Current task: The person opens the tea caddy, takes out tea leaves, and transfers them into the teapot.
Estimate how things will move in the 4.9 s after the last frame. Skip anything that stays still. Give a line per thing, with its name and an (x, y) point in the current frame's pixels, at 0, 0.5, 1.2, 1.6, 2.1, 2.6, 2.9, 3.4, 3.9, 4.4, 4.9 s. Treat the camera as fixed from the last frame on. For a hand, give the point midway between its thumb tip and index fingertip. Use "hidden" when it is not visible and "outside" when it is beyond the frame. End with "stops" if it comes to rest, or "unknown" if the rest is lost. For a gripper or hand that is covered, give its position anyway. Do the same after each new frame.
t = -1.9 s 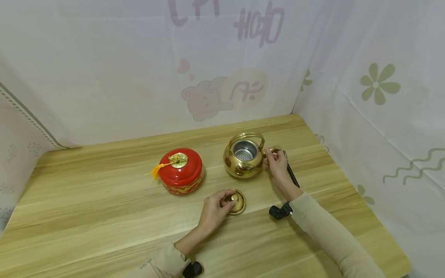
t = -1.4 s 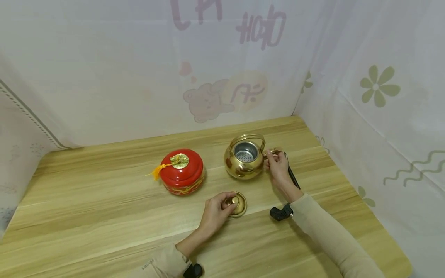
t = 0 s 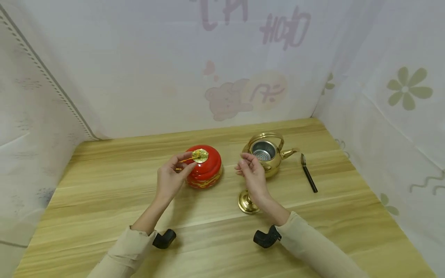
red tea caddy lid with gold tassel: (202, 160) (201, 161) (202, 161) (202, 160) (202, 160) (202, 160) (202, 160) (202, 159) (202, 159) (191, 158) (168, 182)
left hand: (188, 161) (190, 154) (193, 155) (194, 155) (194, 155) (194, 155) (194, 156) (193, 155) (194, 154) (180, 151) (157, 177)
right hand: (236, 158) (212, 162) (209, 162) stops

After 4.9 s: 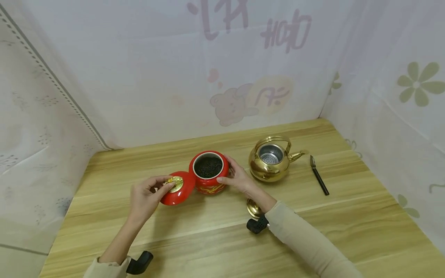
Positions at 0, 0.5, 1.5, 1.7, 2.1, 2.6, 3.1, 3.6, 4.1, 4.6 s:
red tea caddy lid with gold tassel: (177, 188) (176, 207) (181, 215) stops
left hand: (166, 183) (166, 203) (171, 212) (172, 213) (173, 214) (173, 216) (173, 217) (174, 218) (173, 214) (172, 191)

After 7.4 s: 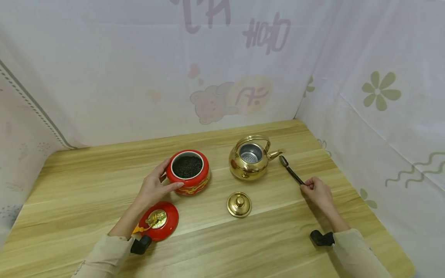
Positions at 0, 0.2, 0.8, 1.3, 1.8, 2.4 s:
black-handled tea scoop: (293, 173) (293, 172) (300, 168) (314, 158) (317, 143) (249, 154)
right hand: (300, 188) (302, 185) (308, 177) (323, 164) (332, 152) (262, 155)

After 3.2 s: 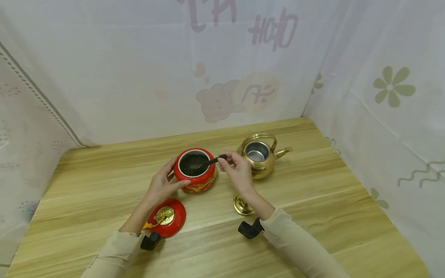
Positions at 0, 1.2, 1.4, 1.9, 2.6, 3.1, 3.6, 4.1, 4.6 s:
black-handled tea scoop: (209, 162) (203, 164) (204, 165) (204, 166) (206, 165) (207, 165) (211, 161) (216, 157) (234, 152)
right hand: (213, 158) (200, 166) (199, 166) (199, 167) (204, 164) (212, 162) (219, 160) (227, 157) (249, 153)

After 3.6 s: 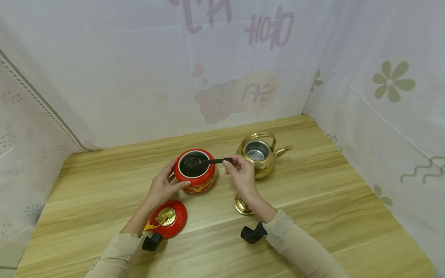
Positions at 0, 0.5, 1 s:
black-handled tea scoop: (210, 161) (215, 158) (232, 152)
left hand: (178, 170) (177, 170) (183, 162)
right hand: (218, 160) (226, 157) (247, 153)

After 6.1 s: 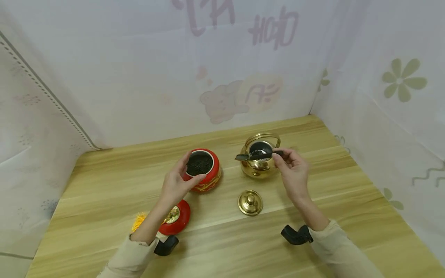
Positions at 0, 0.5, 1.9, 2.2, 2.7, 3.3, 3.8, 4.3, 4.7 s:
black-handled tea scoop: (259, 156) (226, 160) (207, 162) (206, 163) (207, 163) (208, 164) (210, 164) (213, 162) (220, 160)
left hand: (192, 164) (179, 171) stops
right hand: (269, 154) (233, 156) (204, 161) (202, 163) (203, 164) (207, 163) (213, 161) (220, 160) (231, 158)

